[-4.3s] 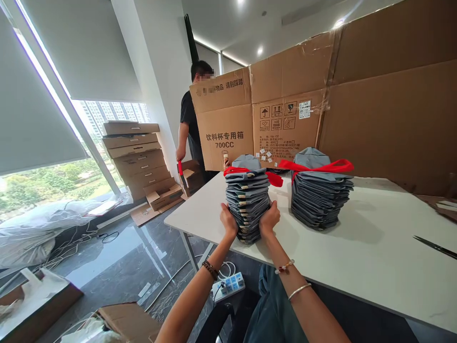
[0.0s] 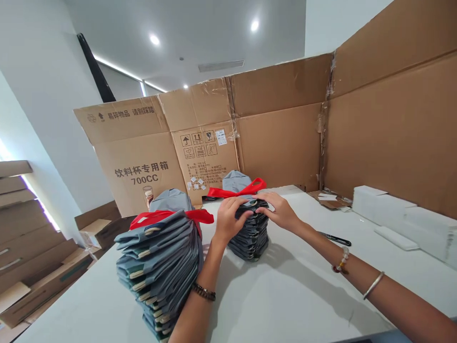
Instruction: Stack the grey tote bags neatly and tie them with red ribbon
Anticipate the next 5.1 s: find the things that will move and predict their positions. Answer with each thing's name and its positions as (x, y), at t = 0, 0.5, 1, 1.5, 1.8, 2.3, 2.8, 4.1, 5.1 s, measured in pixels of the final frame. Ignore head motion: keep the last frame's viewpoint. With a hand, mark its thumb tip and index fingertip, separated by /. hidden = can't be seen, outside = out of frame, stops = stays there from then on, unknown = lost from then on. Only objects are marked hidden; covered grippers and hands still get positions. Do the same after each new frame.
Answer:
left hand: (253, 211)/(250, 201) (255, 211)/(245, 195) (253, 220)/(239, 195) (250, 212)/(230, 188) (256, 219)/(232, 186) (256, 212)/(241, 187) (261, 232)/(241, 195) (253, 233)/(234, 207) (254, 229)/(227, 205)
right hand: (256, 208)/(251, 198) (250, 210)/(248, 195) (249, 217)/(248, 196) (248, 204)/(247, 189) (249, 202)/(247, 188) (253, 224)/(251, 188) (253, 219)/(256, 190) (257, 231)/(254, 202) (250, 237)/(262, 203)

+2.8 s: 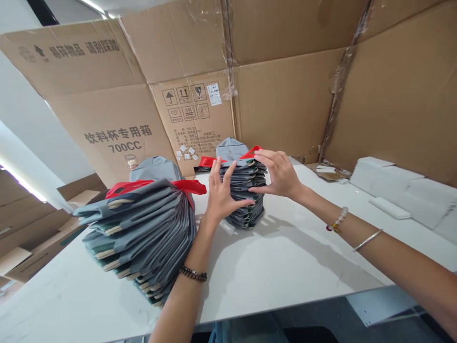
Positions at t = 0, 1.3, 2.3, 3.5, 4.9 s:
left hand: (255, 203)/(235, 163) (246, 204)/(226, 176) (248, 200)/(218, 175) (244, 207)/(226, 185) (249, 215)/(229, 185)
right hand: (248, 190)/(254, 155) (251, 202)/(249, 171) (243, 208)/(259, 171) (244, 223)/(242, 187) (246, 216)/(238, 181)

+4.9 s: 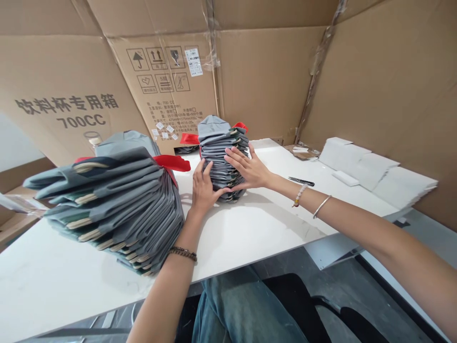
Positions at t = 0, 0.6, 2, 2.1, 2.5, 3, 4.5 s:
left hand: (233, 191)/(212, 162) (234, 191)/(207, 160) (227, 196)/(217, 164) (227, 195)/(217, 164) (224, 204)/(218, 165) (219, 189)/(224, 168) (228, 203)/(218, 171)
right hand: (230, 191)/(222, 157) (229, 187)/(220, 152) (229, 195)/(223, 166) (230, 197)/(224, 170) (234, 190)/(226, 169) (239, 199)/(229, 172) (318, 84)/(322, 74)

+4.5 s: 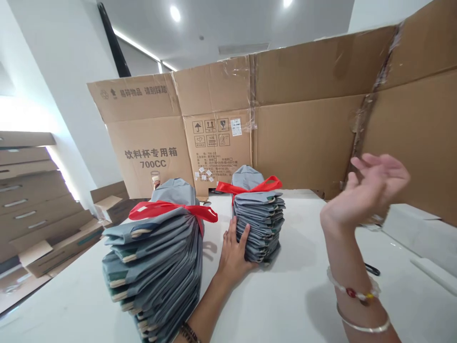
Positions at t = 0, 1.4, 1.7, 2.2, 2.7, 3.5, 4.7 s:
left hand: (256, 263)/(249, 224) (269, 237)/(267, 216) (270, 240)/(267, 219) (269, 242)/(267, 221) (270, 241)/(268, 220) (266, 209)/(249, 185) (262, 197)/(259, 188)
right hand: (369, 171)/(373, 162) (265, 186)/(264, 178) (265, 197)/(266, 186) (272, 222)/(257, 194) (269, 221)/(256, 193) (267, 195)/(264, 187) (266, 224)/(268, 176)

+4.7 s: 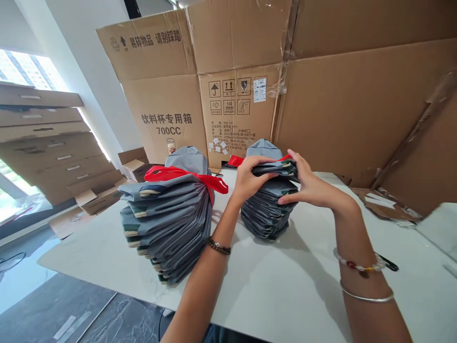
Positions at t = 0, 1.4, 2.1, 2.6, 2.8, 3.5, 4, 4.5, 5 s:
left hand: (278, 173)/(276, 163) (272, 187)/(273, 160) (269, 184)/(269, 149) (270, 193)/(257, 136) (270, 197)/(265, 141) (272, 197)/(287, 151) (273, 198)/(283, 150) (267, 208)/(277, 161) (270, 203)/(265, 173)
right hand: (278, 201)/(289, 150) (275, 193)/(301, 153) (272, 189)/(297, 154) (272, 211)/(295, 170) (276, 201)/(298, 166) (270, 199)/(301, 159) (271, 204)/(292, 171) (269, 198)/(291, 164) (276, 213)/(299, 168)

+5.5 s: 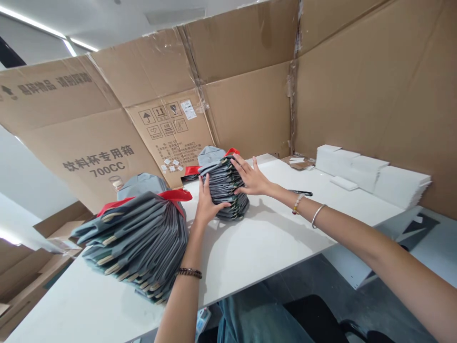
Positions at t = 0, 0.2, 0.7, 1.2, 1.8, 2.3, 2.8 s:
left hand: (231, 204)/(206, 174) (230, 199)/(208, 176) (227, 193)/(201, 179) (234, 205)/(208, 183) (228, 196)/(220, 186) (236, 208)/(213, 186) (237, 202)/(213, 182)
right hand: (231, 192)/(231, 159) (231, 191)/(230, 161) (226, 202)/(235, 161) (224, 195)/(229, 155) (231, 210)/(229, 166) (228, 203)/(230, 160) (229, 207)/(231, 165)

